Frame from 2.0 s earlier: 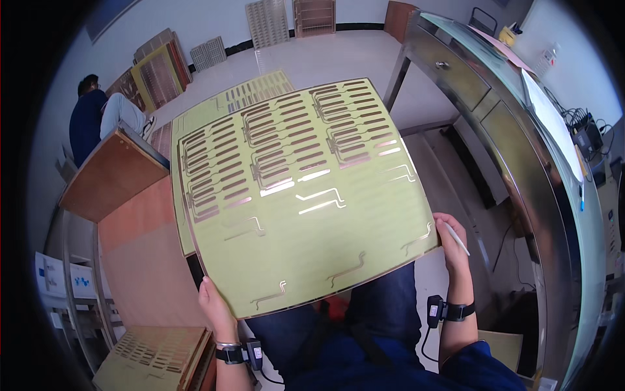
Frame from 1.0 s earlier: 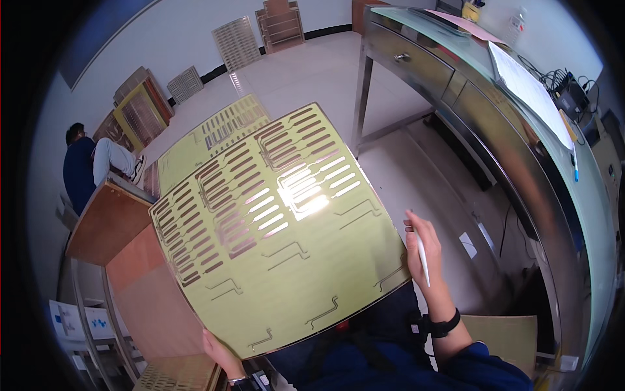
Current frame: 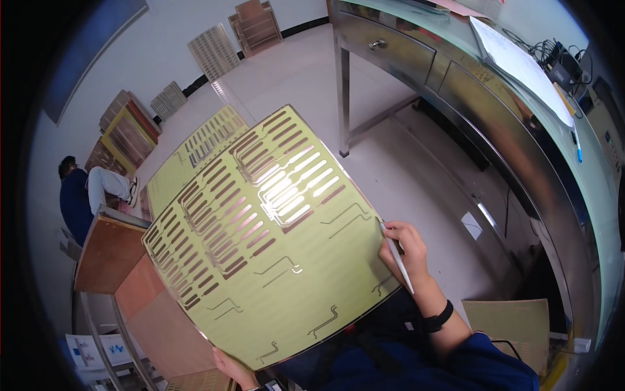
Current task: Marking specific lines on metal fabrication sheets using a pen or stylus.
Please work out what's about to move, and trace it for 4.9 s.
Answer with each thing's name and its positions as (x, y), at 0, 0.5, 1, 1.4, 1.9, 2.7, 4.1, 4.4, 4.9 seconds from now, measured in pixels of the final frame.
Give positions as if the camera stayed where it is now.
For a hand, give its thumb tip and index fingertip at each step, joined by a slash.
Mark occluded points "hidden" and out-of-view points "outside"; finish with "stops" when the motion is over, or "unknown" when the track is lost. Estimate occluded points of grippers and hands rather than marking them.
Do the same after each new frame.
green circuit panel with copper traces: (269, 239) (270, 236) (269, 234) (261, 248) (265, 238) (285, 244) (281, 265) (283, 256) (284, 244)
white pen-shaped stylus: (398, 260) (400, 260) (400, 255) (410, 243) (418, 185) (435, 197) (402, 187) (416, 180) (425, 195)
left hand: (214, 348)/(223, 339) (215, 348)/(223, 340) (217, 346)/(228, 341) (219, 346)/(231, 341) (220, 343)/(233, 338) (207, 305)/(218, 302) (223, 325)/(235, 328) (218, 328)/(230, 327) (216, 325)/(224, 322)
right hand: (385, 242)/(390, 234) (386, 237)/(391, 232) (387, 234)/(389, 230) (395, 229)/(395, 222) (423, 169)/(418, 158) (419, 182)/(412, 183) (391, 170)/(388, 153) (390, 165)/(381, 170) (401, 170)/(393, 170)

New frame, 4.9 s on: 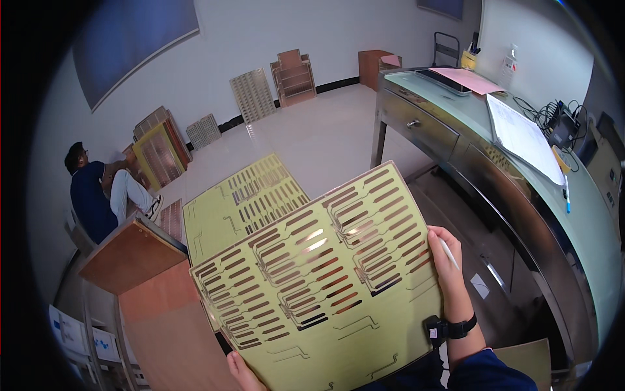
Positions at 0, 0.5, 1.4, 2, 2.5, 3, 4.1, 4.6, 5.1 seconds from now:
green circuit panel with copper traces: (322, 288) (320, 296) (230, 239) (314, 312) (318, 305) (306, 296) stops
white pen-shaped stylus: (448, 253) (456, 253) (507, 158) (460, 247) (466, 272) (434, 323) (358, 360) (356, 355) (344, 345)
left hand: (233, 353)/(241, 352) (221, 341)/(228, 339) (157, 338)/(154, 334) (236, 370)/(243, 362) (255, 370)/(260, 359) (241, 349)/(246, 342) stops
right hand: (431, 232)/(423, 232) (437, 233)/(429, 232) (485, 128)/(480, 127) (443, 245)/(441, 234) (452, 267)/(447, 256) (413, 308)/(405, 295) (344, 346)/(338, 347) (336, 342)/(331, 340) (330, 333)/(325, 333)

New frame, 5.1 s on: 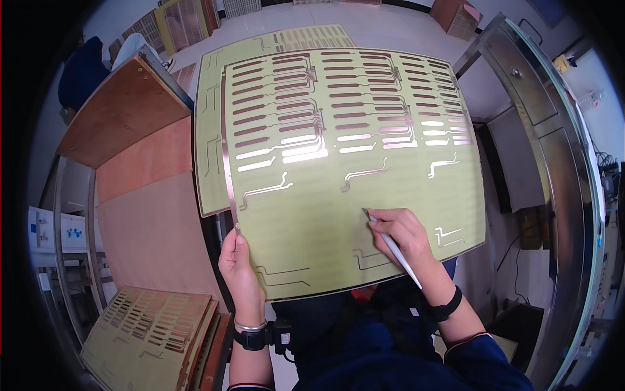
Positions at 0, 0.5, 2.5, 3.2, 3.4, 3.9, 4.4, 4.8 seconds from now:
green circuit panel with copper traces: (356, 168) (354, 166) hidden (339, 161) stops
white pen-shaped stylus: (395, 251) (394, 260) (353, 272) (351, 267) (353, 269) (356, 274) (357, 274) (422, 218)
right hand: (377, 229)/(377, 226) (370, 235)/(371, 231) (327, 250)/(326, 250) (327, 251)/(326, 249) (327, 252)/(326, 253) (328, 256)/(330, 259) (329, 256)/(331, 259) (392, 199)/(389, 190)

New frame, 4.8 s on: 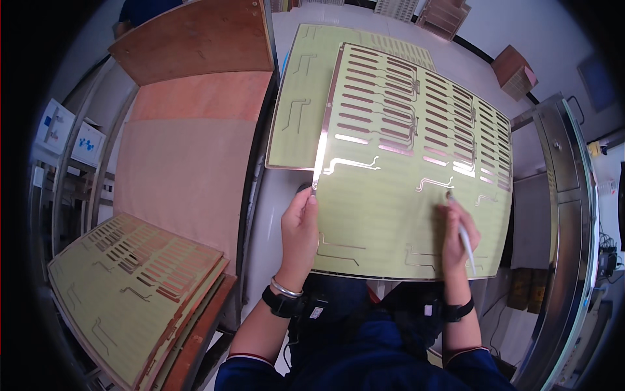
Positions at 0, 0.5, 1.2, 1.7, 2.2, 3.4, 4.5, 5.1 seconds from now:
white pen-shaped stylus: (464, 237) (358, 314) (426, 252) (418, 248) (402, 276) (476, 274) (461, 275) (461, 274)
left hand: (313, 196)/(322, 189) (304, 196)/(321, 193) (299, 201)/(313, 195) (298, 203)/(309, 196) (295, 203)/(304, 195) (295, 207)/(303, 203) (294, 208)/(296, 201) (291, 208)/(295, 201)
right hand: (445, 214)/(444, 206) (353, 308)/(331, 308) (419, 249)/(420, 227) (413, 229)/(414, 209) (392, 262)/(388, 247) (462, 254)/(467, 248) (456, 258)/(458, 249) (454, 255)/(456, 245)

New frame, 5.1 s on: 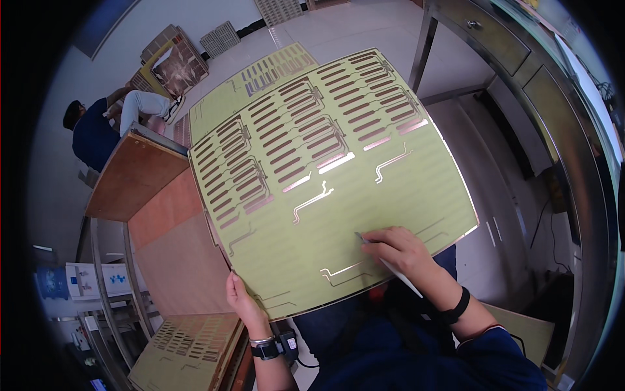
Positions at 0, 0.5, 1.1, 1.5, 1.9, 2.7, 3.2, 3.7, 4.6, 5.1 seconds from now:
white pen-shaped stylus: (394, 271) (410, 258) (427, 272) (432, 253) (468, 226) (495, 238) (476, 243) (467, 246) (468, 241) (499, 217)
right hand: (379, 254)/(369, 247) (386, 243)/(380, 236) (410, 257)/(410, 251) (410, 242)/(412, 237) (446, 207)/(448, 201) (486, 208)/(482, 197) (465, 222)/(462, 210) (450, 226)/(453, 217) (449, 222)/(452, 214) (479, 198)/(475, 193)

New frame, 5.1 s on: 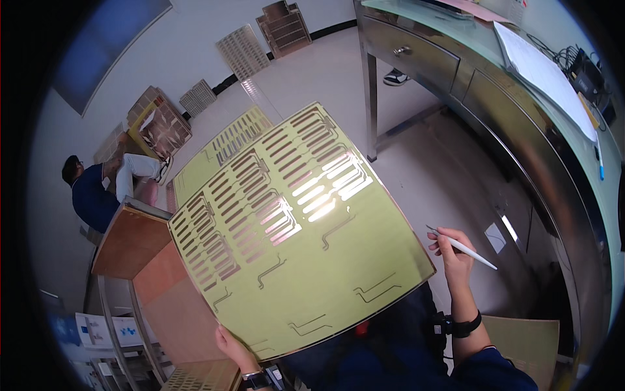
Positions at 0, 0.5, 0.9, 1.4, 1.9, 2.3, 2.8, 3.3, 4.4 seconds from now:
green circuit panel with copper traces: (295, 233) (289, 234) (283, 238) (231, 148) (236, 190) (269, 216) (289, 236) (293, 231) (307, 225)
white pen-shaped stylus: (466, 250) (435, 222) (449, 259) (425, 269) (388, 304) (474, 231) (467, 251) (456, 228) (452, 260)
left hand: (220, 326)/(229, 322) (221, 325)/(231, 321) (204, 317)/(205, 310) (287, 310)/(286, 294) (227, 309)/(233, 299) (222, 304)/(231, 295) (228, 305)/(244, 299) (236, 305)/(242, 299) (229, 306)/(236, 301)
right hand: (440, 236)/(436, 231) (408, 219)/(401, 214) (417, 239)/(406, 239) (402, 228)/(390, 207) (356, 274)/(350, 259) (454, 204)/(443, 194) (443, 227)/(437, 221) (423, 217)/(416, 219) (424, 239)/(413, 236)

